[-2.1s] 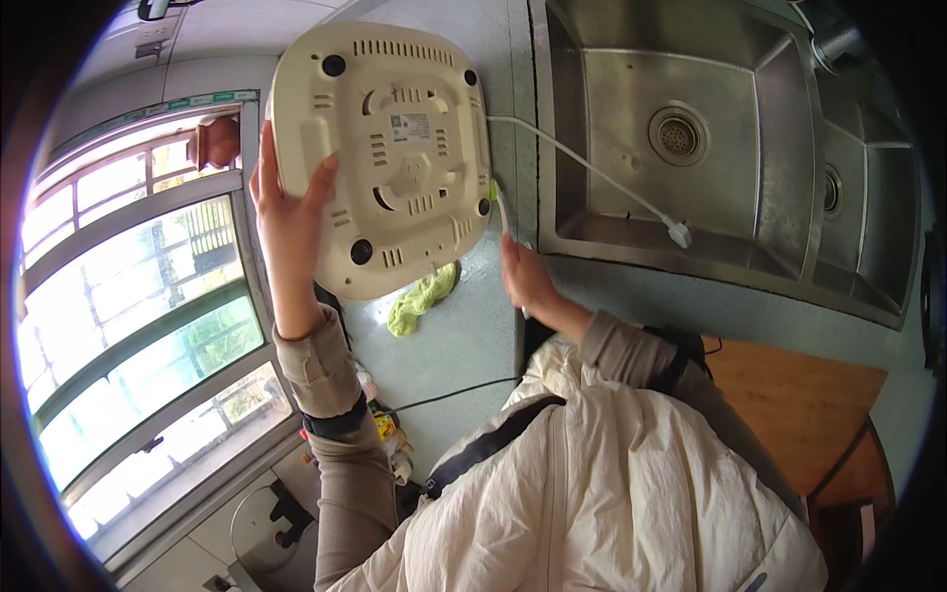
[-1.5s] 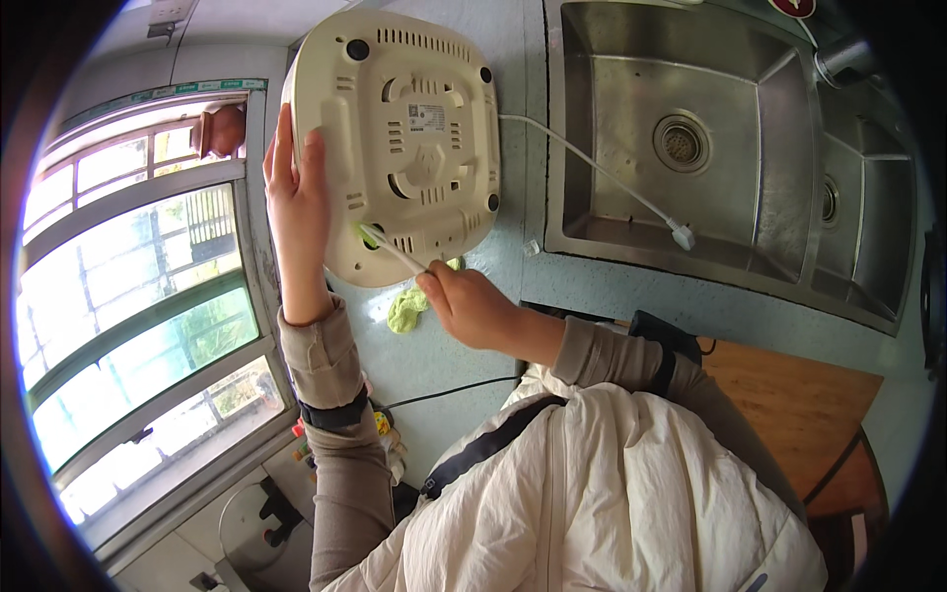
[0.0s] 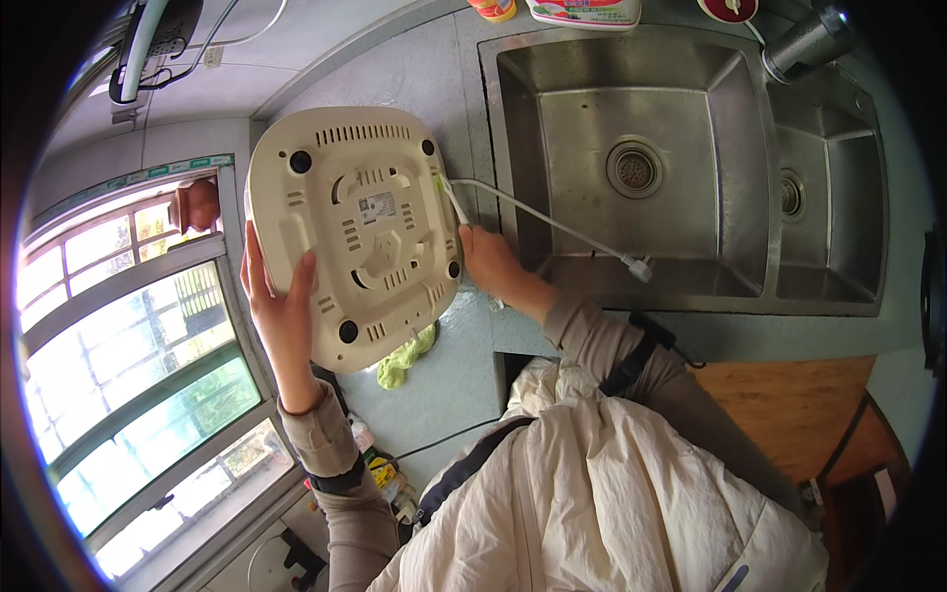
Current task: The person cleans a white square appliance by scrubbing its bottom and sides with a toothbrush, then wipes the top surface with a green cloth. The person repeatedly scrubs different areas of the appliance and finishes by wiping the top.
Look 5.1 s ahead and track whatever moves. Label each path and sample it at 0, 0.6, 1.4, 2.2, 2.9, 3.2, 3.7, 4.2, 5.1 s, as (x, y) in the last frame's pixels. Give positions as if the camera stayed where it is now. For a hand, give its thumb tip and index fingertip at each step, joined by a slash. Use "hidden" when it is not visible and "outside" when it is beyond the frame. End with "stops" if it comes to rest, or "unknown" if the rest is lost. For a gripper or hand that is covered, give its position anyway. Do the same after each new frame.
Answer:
white square appliance: (360, 234) (357, 232) (356, 229) (360, 216) (348, 209) stops
white toothbrush with green bristles: (462, 219) (469, 217) (499, 177) (496, 170) (472, 165) (504, 165) (464, 171) (477, 158) (478, 244)
left hand: (306, 258)/(255, 226) (305, 266)/(253, 232) (303, 274)/(256, 236) (293, 258)/(256, 205) (272, 238)/(246, 205) stops
right hand: (459, 219)/(462, 237) (464, 223)/(465, 245) (510, 177)/(538, 178) (499, 173)/(524, 160) (477, 171)/(507, 173) (503, 169)/(538, 173) (473, 174)/(502, 182) (483, 160)/(514, 169) (482, 248)/(512, 251)

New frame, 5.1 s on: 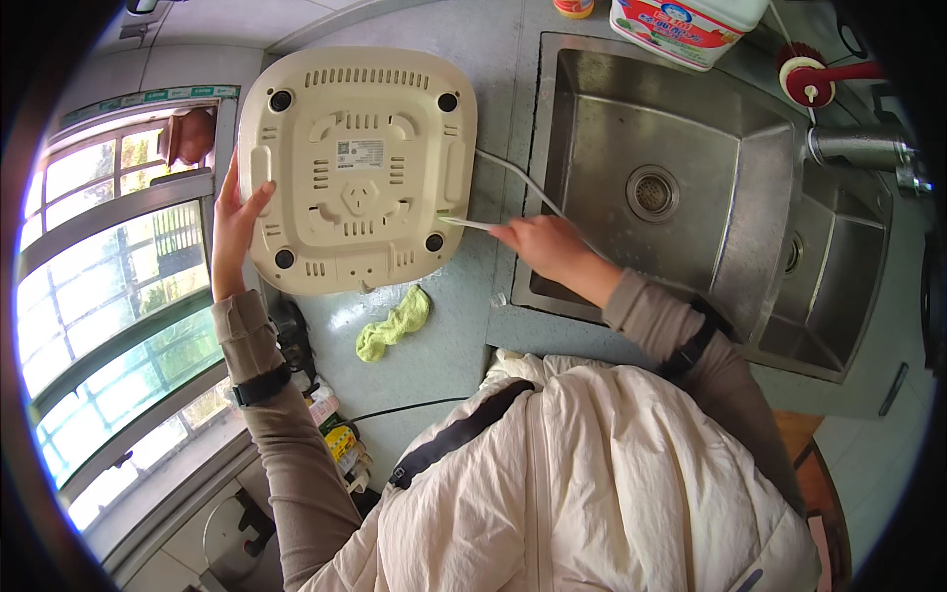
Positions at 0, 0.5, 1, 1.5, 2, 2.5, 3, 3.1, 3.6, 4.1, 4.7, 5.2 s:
white square appliance: (357, 167) (359, 169) (361, 166) (362, 165) (361, 163) (362, 156) (387, 163) (374, 182) (392, 217) (389, 199) (392, 188) (392, 188)
white toothbrush with green bristles: (488, 226) (492, 255) (494, 236) (460, 251) (498, 164) (484, 74) (544, 54) (543, 66) (624, 158) (882, 209) (882, 168) (866, 190)
left hand: (272, 185)/(248, 147) (272, 183)/(249, 147) (274, 181)/(253, 146) (276, 180)/(252, 145) (279, 180)/(250, 138) (287, 180)/(244, 130) (364, 202)/(306, 120) (351, 189)/(284, 119) (356, 177)/(289, 132) (333, 158)/(271, 119) (427, 322)/(387, 280) (799, 143)/(808, 154)
right hand: (493, 232)/(521, 240) (491, 258)/(519, 262) (504, 237)/(536, 229) (465, 251)/(501, 260) (500, 171)/(532, 188) (480, 71)/(502, 114) (547, 72)/(557, 126) (548, 90)/(543, 130) (629, 152)/(614, 191) (878, 179)/(864, 199) (880, 142)/(874, 151) (869, 168)/(860, 172)

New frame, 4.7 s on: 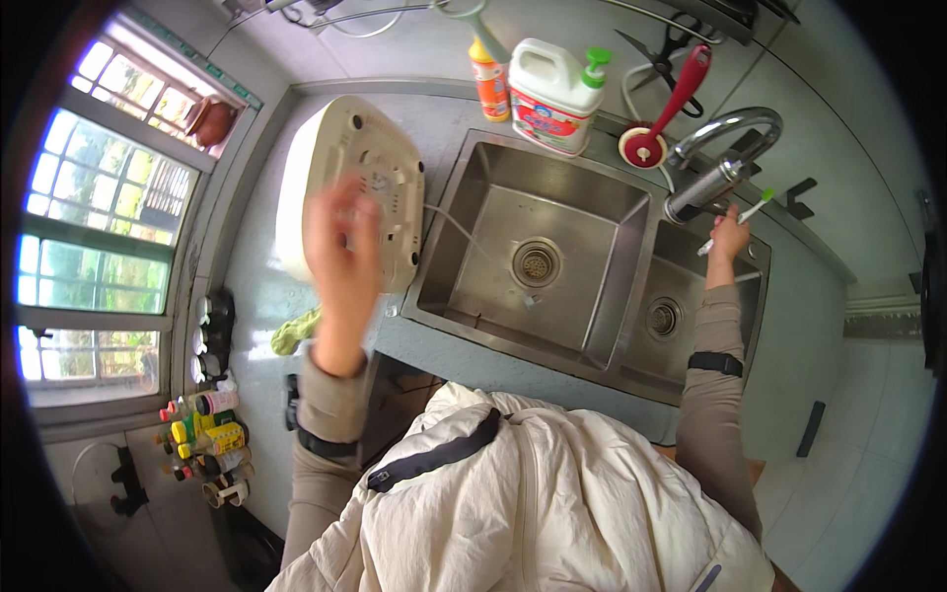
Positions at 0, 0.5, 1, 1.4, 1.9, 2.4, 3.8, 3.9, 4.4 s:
white toothbrush with green bristles: (737, 222) (718, 242) (628, 239) (652, 247) (659, 260) (719, 266) (599, 156) (599, 156) (574, 223)
left hand: (367, 203)/(358, 183) (634, 202)/(639, 207) (595, 184)/(612, 192) (632, 181)/(637, 189) (641, 184)/(646, 192) (649, 197)/(653, 206) (554, 81)/(599, 64) (558, 82)/(598, 63) (548, 144)/(559, 84)
right hand: (733, 201)/(729, 212) (719, 222)/(714, 230) (625, 219)/(615, 229) (635, 190)/(630, 214) (652, 200)/(646, 215) (721, 226)/(715, 234) (584, 104)/(569, 112) (583, 104)/(569, 112) (560, 161)/(544, 172)

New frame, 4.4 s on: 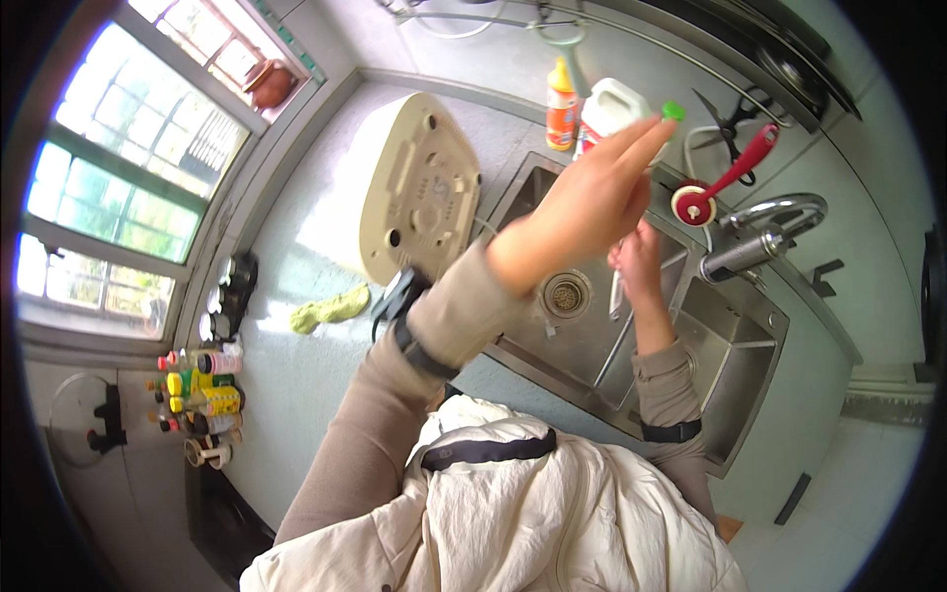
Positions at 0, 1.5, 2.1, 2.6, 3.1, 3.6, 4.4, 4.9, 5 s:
white square appliance: (410, 192) (363, 250) (344, 260) (343, 249) (350, 243) (364, 244) (384, 246) (417, 269) (420, 268)
white toothbrush with green bristles: (620, 266) (395, 240) (444, 256) (417, 197) (403, 185) (458, 197) (452, 207) (477, 204) (462, 237)
left hand: (619, 190)/(643, 135) (323, 244)/(313, 239) (316, 284)/(292, 237) (322, 317)/(295, 257) (346, 317)/(308, 268) (351, 323)/(317, 272) (359, 338)/(334, 289) (389, 367)/(374, 320) (390, 368)/(376, 321)
right hand: (619, 205)/(602, 211) (338, 221)/(384, 205) (428, 223)/(431, 215) (418, 201)/(415, 211) (398, 211)/(413, 224) (454, 205)/(468, 218) (449, 226)/(464, 233) (468, 229)/(486, 233) (451, 258)/(472, 258)

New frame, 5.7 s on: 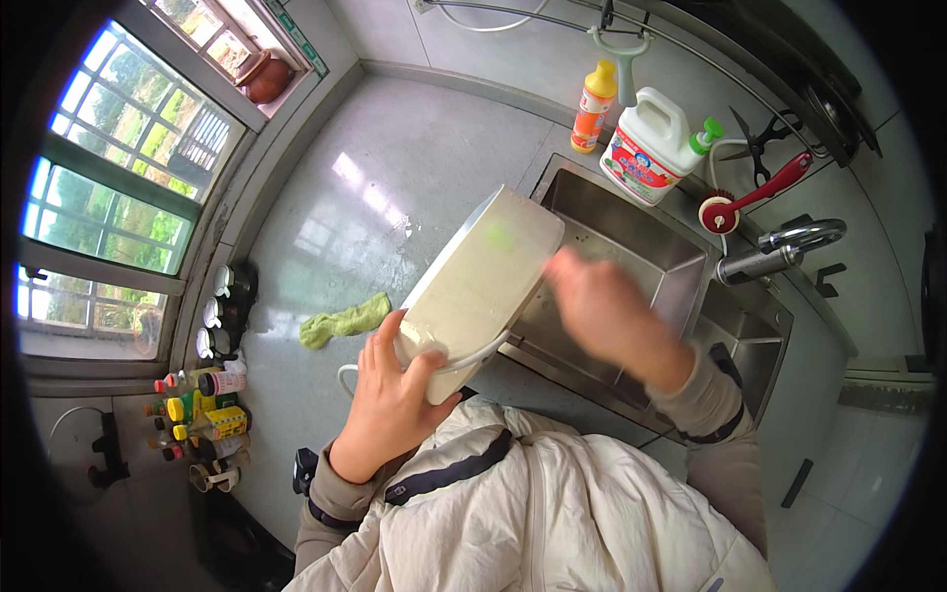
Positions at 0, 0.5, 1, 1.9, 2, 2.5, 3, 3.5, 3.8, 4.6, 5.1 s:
white square appliance: (479, 290) (480, 287) (484, 285) (462, 280) (463, 286) (464, 299) (463, 303) (459, 306) (455, 310) (448, 291) (452, 289)
white toothbrush with green bristles: (545, 260) (497, 339) (514, 347) (577, 246) (567, 258) (566, 288) (556, 271) (554, 229) (549, 235) (542, 287) (557, 261)
left hand: (451, 396)/(440, 352) (450, 397)/(434, 353) (446, 395)/(434, 352) (425, 393)/(409, 345) (422, 396)/(406, 344) (407, 409)/(402, 316) (400, 417)/(403, 329) (395, 420)/(400, 336) (394, 424)/(401, 343) (400, 411)/(390, 314) (402, 410)/(393, 313)
right hand: (548, 273)/(561, 278) (529, 320)/(544, 317) (539, 331)/(563, 332) (569, 277)/(585, 285) (570, 281)/(583, 288) (576, 291)/(587, 299) (567, 281)/(579, 287) (556, 251)/(567, 257) (552, 249)/(559, 262) (550, 302)/(565, 306) (560, 285)/(577, 292)

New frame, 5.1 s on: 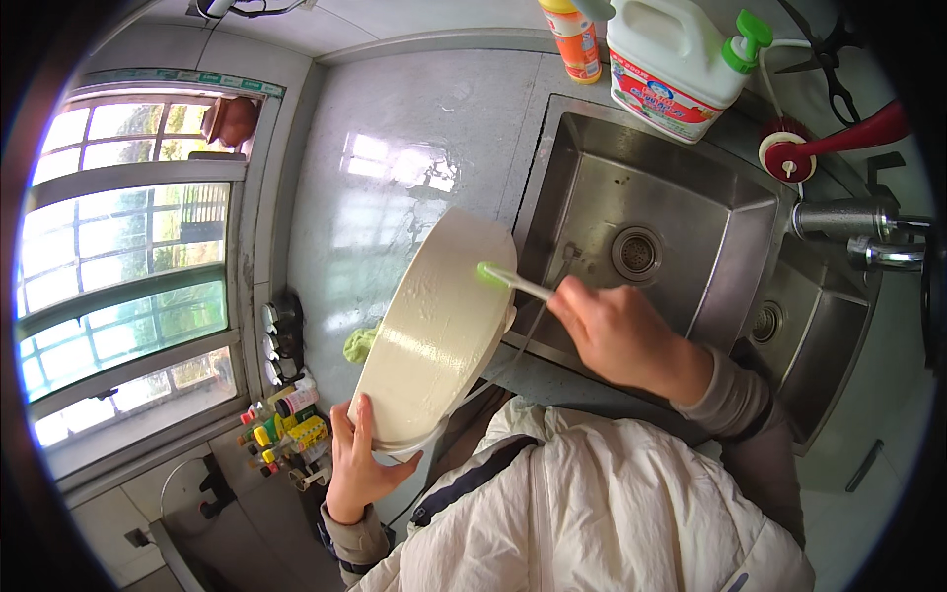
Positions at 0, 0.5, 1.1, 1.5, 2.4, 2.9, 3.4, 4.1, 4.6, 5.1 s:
white square appliance: (438, 326) (428, 323) (371, 301) (310, 330) (325, 326) (324, 323) (328, 320) stops
white toothbrush with green bristles: (539, 292) (536, 270) (391, 304) (338, 249) (309, 269) (274, 284) (294, 263) (350, 316) (359, 236) (316, 297)
left hand: (411, 453)/(363, 390) (403, 448)/(352, 378) (360, 406)/(313, 331) (349, 378)/(294, 345) (381, 398)/(360, 398) (379, 397)/(363, 405) (380, 398)/(363, 405) (365, 388)/(349, 396) (360, 384)/(342, 397) (358, 380)/(340, 389)
right hand: (543, 327)/(570, 330) (540, 292)/(565, 298) (409, 310)/(437, 308) (339, 261)/(371, 258) (315, 295)/(342, 285) (281, 309)/(301, 296) (298, 284)/(321, 277) (348, 338)/(364, 319) (357, 254)/(370, 226) (297, 297)/(308, 265)

